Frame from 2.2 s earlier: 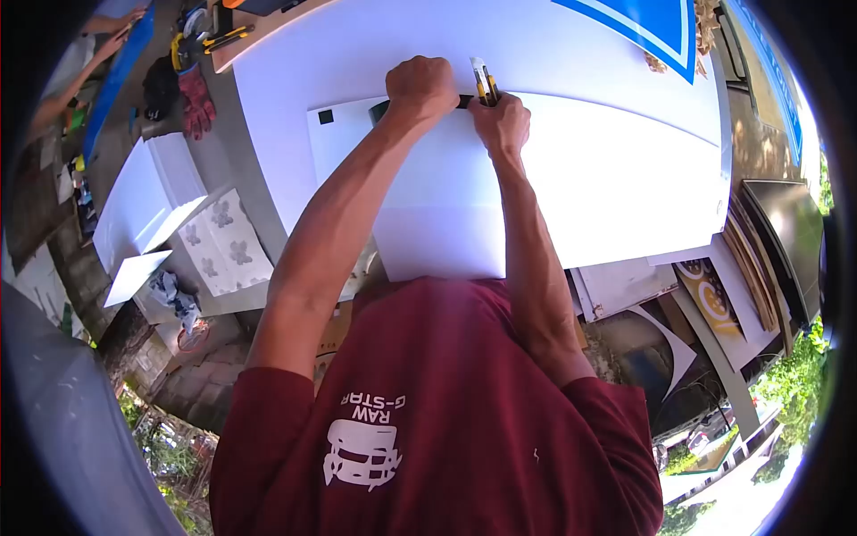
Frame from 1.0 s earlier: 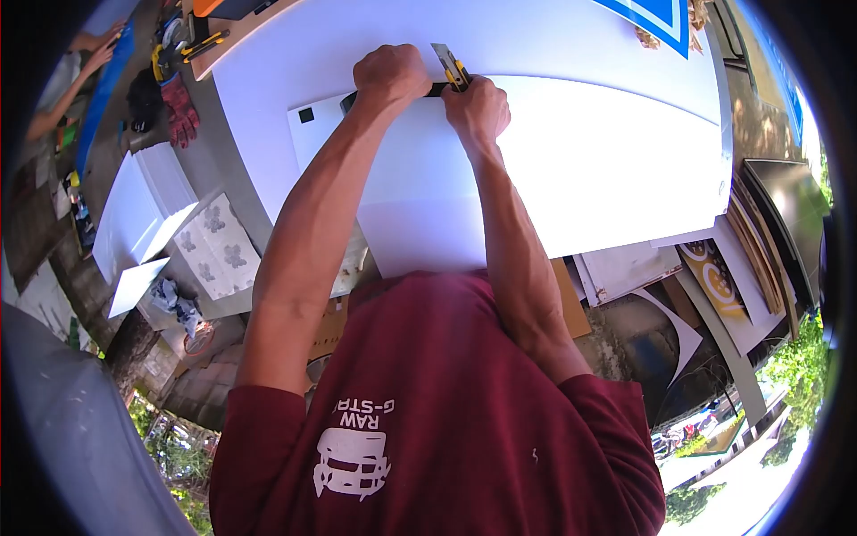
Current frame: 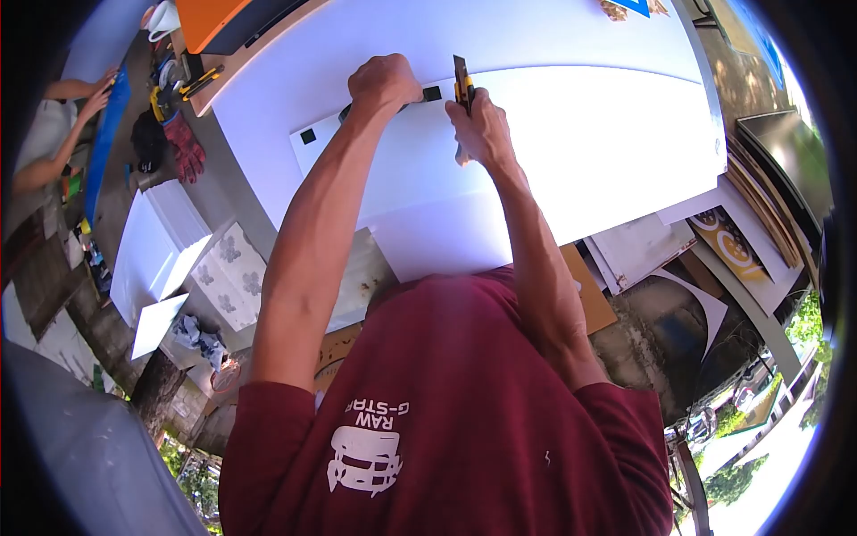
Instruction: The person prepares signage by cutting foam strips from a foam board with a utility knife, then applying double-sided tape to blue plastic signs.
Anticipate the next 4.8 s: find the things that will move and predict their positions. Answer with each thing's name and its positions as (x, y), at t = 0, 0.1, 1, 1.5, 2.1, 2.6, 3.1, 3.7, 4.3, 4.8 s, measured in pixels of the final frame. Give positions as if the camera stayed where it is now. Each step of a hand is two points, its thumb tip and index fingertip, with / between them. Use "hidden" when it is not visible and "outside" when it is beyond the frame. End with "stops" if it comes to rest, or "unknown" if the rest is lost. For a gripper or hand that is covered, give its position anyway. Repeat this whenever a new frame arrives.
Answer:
yellow and black utility knife: (465, 96) (456, 120) (444, 134) (444, 72) (459, 196) (489, 213) (484, 167) (475, 162) (484, 174) (466, 214)
roll of dark double-sided tape: (352, 111) (352, 110) (368, 109) (345, 177) (390, 218) (412, 248) (409, 201) (373, 203) stops
left hand: (415, 94)/(396, 85) (416, 95)/(396, 87) (409, 89)/(394, 86) (364, 157)/(364, 150) (416, 218)/(412, 201) (424, 240)/(423, 230) (420, 191)/(415, 190) stops
right hand: (449, 101)/(466, 111) (443, 122)/(461, 133) (439, 139)/(456, 142) (424, 92)/(453, 97) (425, 205)/(434, 200) (458, 221)/(466, 220) (460, 177)/(468, 179) (458, 177)/(470, 173) (459, 180)/(485, 176) (452, 204)/(465, 212)

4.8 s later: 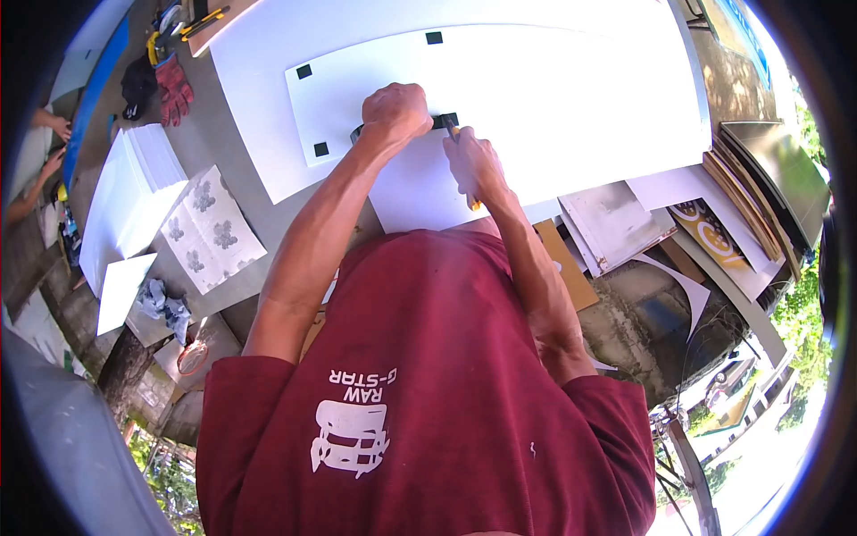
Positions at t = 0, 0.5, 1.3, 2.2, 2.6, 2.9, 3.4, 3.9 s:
yellow and black utility knife: (461, 150) (467, 188) (482, 128) (631, 120) (623, 59) (606, 42) (599, 37) (597, 36)
roll of dark double-sided tape: (364, 134) (365, 132) (384, 191) (538, 127) (568, 52) (532, 43) (519, 41) (515, 43)
left hand: (413, 118)/(408, 125) (412, 119)/(409, 119) (406, 185)/(400, 178) (555, 122)/(547, 113) (588, 48)/(573, 49) (577, 34)/(566, 39) (563, 31)/(554, 34) (558, 30)/(547, 30)
right hand: (447, 138)/(459, 151) (453, 165)/(465, 173) (447, 118)/(458, 133) (606, 110)/(605, 114) (604, 52)/(604, 57) (593, 44)/(599, 51) (587, 41)/(596, 49) (585, 41)/(595, 48)

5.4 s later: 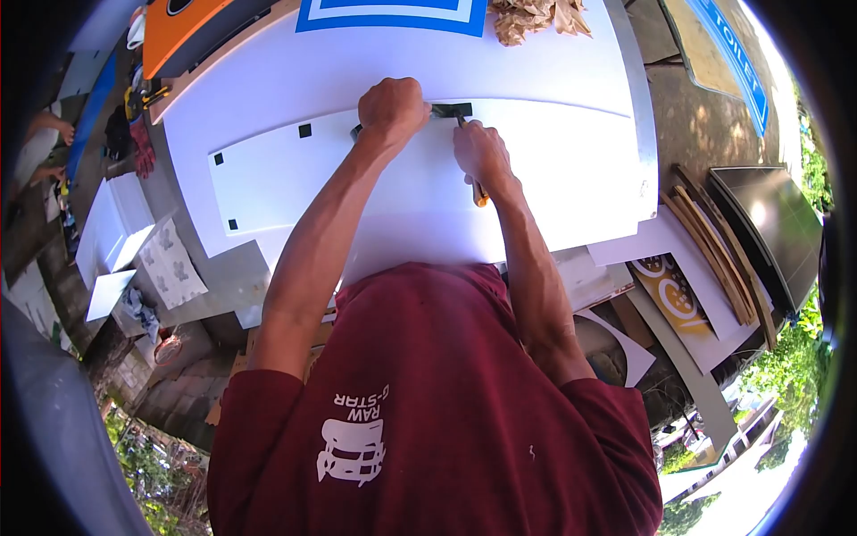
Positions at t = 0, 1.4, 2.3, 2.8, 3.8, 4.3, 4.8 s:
yellow and black utility knife: (471, 155) (496, 197) (487, 184) (488, 210) (494, 226) (484, 192) (629, 192)
roll of dark double-sided tape: (364, 131) (387, 218) (395, 209) (393, 211) (397, 218) (342, 299) (333, 286)
left hand: (424, 105)/(412, 107) (442, 204)/(433, 202) (443, 197)/(438, 191) (447, 201)/(436, 195) (421, 209)/(410, 206) (359, 291)/(354, 287) (353, 297)/(350, 273)
right hand: (459, 131)/(465, 149) (478, 200)/(486, 204) (471, 193)/(486, 190) (472, 208)/(485, 214) (478, 223)/(492, 227) (467, 195)/(490, 202) (611, 185)/(623, 192)

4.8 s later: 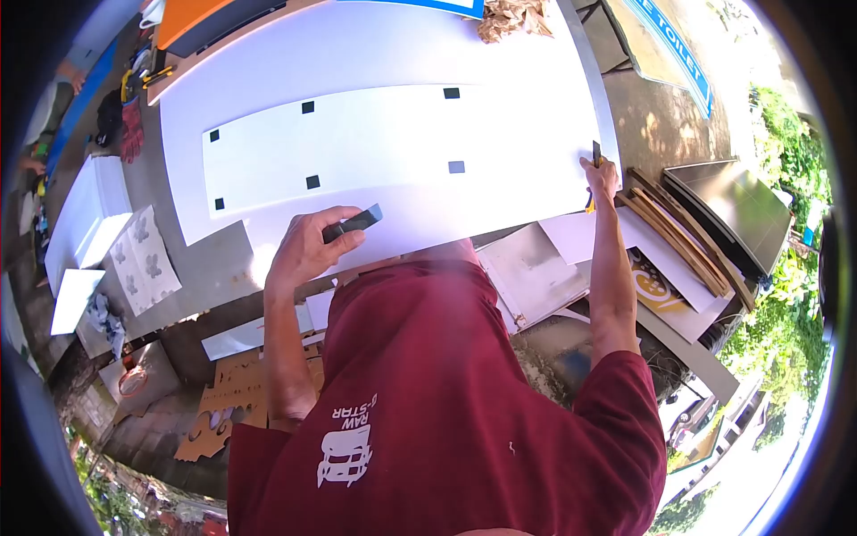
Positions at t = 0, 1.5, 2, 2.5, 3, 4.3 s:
yellow and black utility knife: (596, 163) (586, 147) (598, 134) (586, 123) (585, 122) (582, 117)
roll of dark double-sided tape: (341, 228) (541, 135) (545, 110) (513, 109) stops
left hand: (365, 234)/(357, 219) (559, 142)/(546, 133) (559, 113)/(548, 116) (554, 105)/(542, 109) stops
right hand: (580, 159)/(590, 166) (569, 140)/(569, 145) (582, 122)/(581, 126) (572, 115)/(573, 124) (572, 113)/(573, 122) (564, 113)/(580, 129)

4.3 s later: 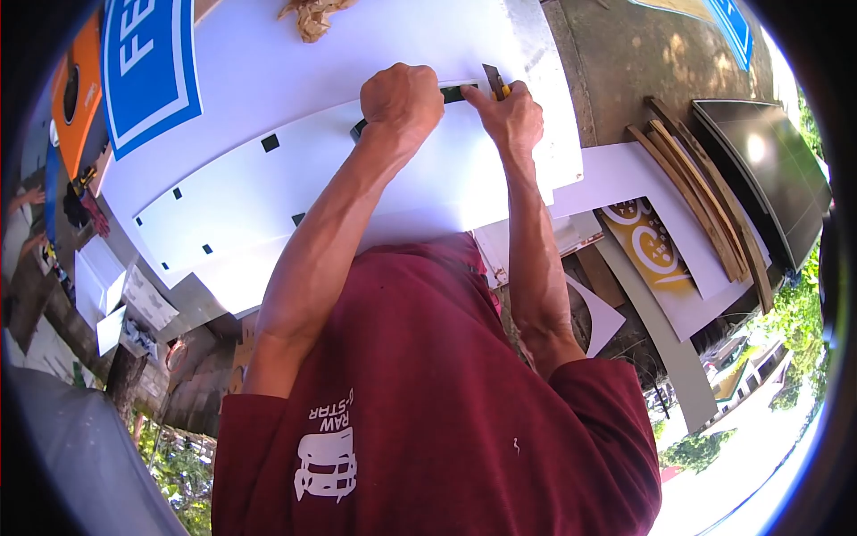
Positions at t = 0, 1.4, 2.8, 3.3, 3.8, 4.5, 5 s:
yellow and black utility knife: (499, 88) (500, 121) (514, 214) (508, 190) (506, 186) (503, 176) (504, 176)
roll of dark double-sided tape: (366, 130) (407, 103) hidden (395, 192) (394, 192) (396, 197) (395, 199)
left hand: (434, 98)/(415, 99) (415, 99)/(399, 99) (456, 201)/(439, 200) (453, 192)/(437, 198) (447, 184)/(442, 188) (451, 186)/(444, 190) (453, 189)/(442, 191)
right hand: (461, 93)/(501, 105) (484, 110)/(495, 128) (489, 195)/(491, 196) (485, 189)/(490, 190) (485, 186)/(491, 187) (474, 187)/(500, 182) (473, 187)/(505, 187)

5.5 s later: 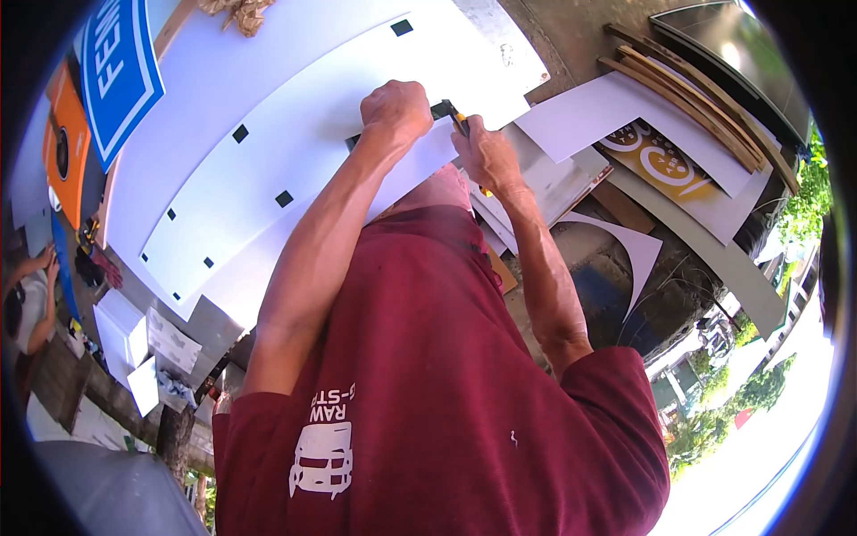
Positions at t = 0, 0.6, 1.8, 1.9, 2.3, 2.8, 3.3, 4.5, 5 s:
yellow and black utility knife: (463, 129) (454, 131) (463, 101) (464, 98) (460, 113) (274, 141) (236, 75) stops
roll of dark double-sided tape: (360, 141) (361, 141) (336, 170) (327, 186) (277, 250) (252, 289) (240, 290) stops
left hand: (415, 115)/(407, 118) (415, 118)/(410, 114) (354, 163)/(348, 156) (338, 187)/(332, 176) (264, 259)/(249, 245) (260, 296)/(240, 300) (228, 307)/(213, 310) (292, 227)/(265, 201) (165, 287)/(159, 293)
right hand: (455, 137)/(474, 133) (448, 141)/(465, 137) (432, 119)/(466, 125) (435, 115)/(467, 124) (422, 130)/(448, 122) (277, 161)/(260, 145) (252, 109)/(235, 93) (428, 128)/(450, 101) (443, 70)/(456, 52)

